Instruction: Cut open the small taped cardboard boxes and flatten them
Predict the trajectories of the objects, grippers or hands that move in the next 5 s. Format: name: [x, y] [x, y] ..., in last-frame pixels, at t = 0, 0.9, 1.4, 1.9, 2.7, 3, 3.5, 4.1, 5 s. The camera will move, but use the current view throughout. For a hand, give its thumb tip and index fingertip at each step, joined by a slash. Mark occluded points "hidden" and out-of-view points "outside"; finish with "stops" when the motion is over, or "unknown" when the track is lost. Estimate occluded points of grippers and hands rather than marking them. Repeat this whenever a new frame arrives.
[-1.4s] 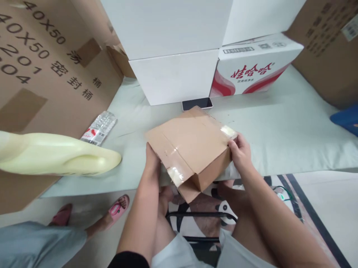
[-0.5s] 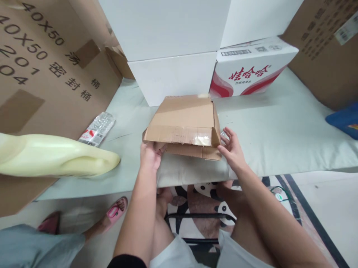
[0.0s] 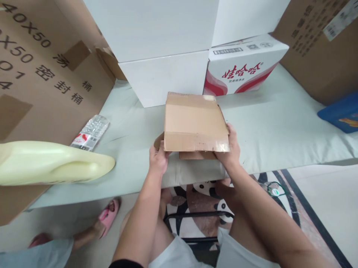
small brown cardboard box: [195, 125] [177, 146] [184, 153] [248, 112] [286, 66] stops
small brown cardboard box: [112, 65] [112, 65] [112, 65] [112, 65] [112, 65] [112, 65] [112, 65] [112, 65] [106, 73]
left hand: [167, 140]/[166, 134] [143, 146]/[154, 141] [148, 154]/[162, 144] [142, 137]/[152, 131] [153, 131]/[160, 131] [149, 132]/[158, 132] [113, 144]/[123, 143] [116, 142]/[124, 144] [120, 141]/[134, 143]
right hand: [212, 141]/[226, 124] [221, 145]/[214, 139] [225, 135]/[231, 124] [269, 142]/[269, 142] [279, 92]/[289, 83] [268, 102]/[268, 95] [144, 122]/[139, 119] [145, 139]/[142, 133] [113, 89]/[109, 79]

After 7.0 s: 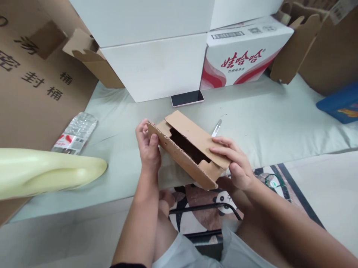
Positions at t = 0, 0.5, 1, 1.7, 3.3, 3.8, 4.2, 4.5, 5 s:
small brown cardboard box: [187, 150] [189, 151] [168, 121] [190, 141] [189, 142] [190, 143] [190, 143] [190, 142] [193, 143]
white utility knife: [216, 129] [216, 129] [216, 129] [216, 129] [229, 193] [224, 201] [220, 207] [220, 204] [229, 208]
left hand: [153, 136]/[148, 124] [171, 139]/[179, 133] [132, 132]/[154, 133] [161, 138]/[157, 122] [176, 147]/[177, 132] stops
right hand: [227, 165]/[209, 151] [222, 164]/[211, 144] [214, 180]/[194, 155] [207, 164]/[200, 152] [221, 187]/[217, 192] unknown

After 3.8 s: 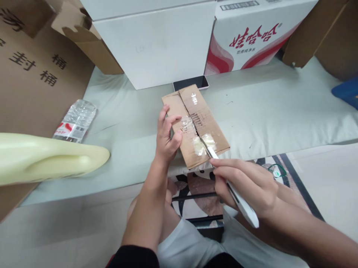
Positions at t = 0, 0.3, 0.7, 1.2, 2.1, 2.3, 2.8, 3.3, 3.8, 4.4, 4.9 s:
small brown cardboard box: [195, 127] [195, 126] [194, 125] [195, 126] [195, 127] [184, 119] [189, 118] [204, 111] [200, 109] [198, 111] [191, 128]
white utility knife: [237, 183] [234, 189] [234, 186] [246, 189] [309, 186] [246, 122] [250, 111] stops
left hand: [180, 133]/[180, 119] [179, 132]/[180, 119] [179, 131]/[181, 119] [180, 131]/[182, 119] [177, 129]/[179, 117] [167, 125]/[167, 113] [169, 130]/[164, 110] unknown

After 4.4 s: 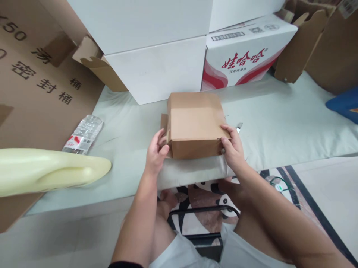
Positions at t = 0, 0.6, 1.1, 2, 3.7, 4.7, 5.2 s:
small brown cardboard box: [196, 125] [190, 141] [180, 140] [183, 117] [284, 74] stops
small brown cardboard box: [103, 67] [103, 67] [103, 67] [103, 67] [103, 67] [86, 96] [136, 153]
left hand: [167, 144]/[164, 130] [164, 148]/[155, 139] [148, 137]/[148, 135] [158, 140]/[153, 131] [159, 134]/[163, 131] [115, 142]/[125, 141] [110, 140]/[114, 130]
right hand: [222, 137]/[220, 128] [230, 140]/[224, 134] [236, 131]/[241, 119] [220, 141]/[221, 124] [266, 94]/[272, 98] [113, 96]/[113, 97] [201, 153]/[200, 148]

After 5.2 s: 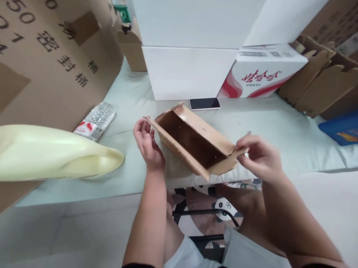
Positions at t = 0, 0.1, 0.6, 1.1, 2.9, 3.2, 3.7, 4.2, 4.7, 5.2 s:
small brown cardboard box: [193, 143] [194, 145] [204, 136] [209, 131] [211, 133] [212, 137] [207, 139] [219, 109] [218, 137] [213, 137]
right hand: [235, 152]/[238, 147] [244, 161]/[239, 162] [249, 158]/[233, 142] [236, 154]/[261, 121] [250, 151]/[233, 129] [237, 142]/[244, 117] [248, 131]/[237, 124] [247, 147]/[238, 125] [233, 152]/[222, 142] [243, 148]/[243, 139]

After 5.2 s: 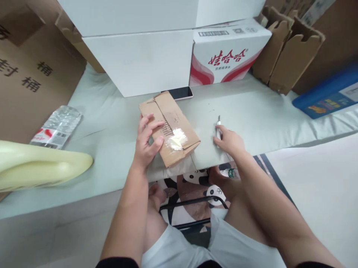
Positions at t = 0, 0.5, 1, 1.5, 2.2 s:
white utility knife: [219, 130] [231, 130] [214, 148] [214, 149] [208, 151]
left hand: [164, 136]/[164, 124] [165, 137]/[168, 130] [173, 141]/[167, 132] stops
right hand: [215, 135]/[216, 127] [225, 130]/[225, 127] [198, 144]/[197, 144] [196, 144]/[195, 143] [194, 147]/[192, 149]

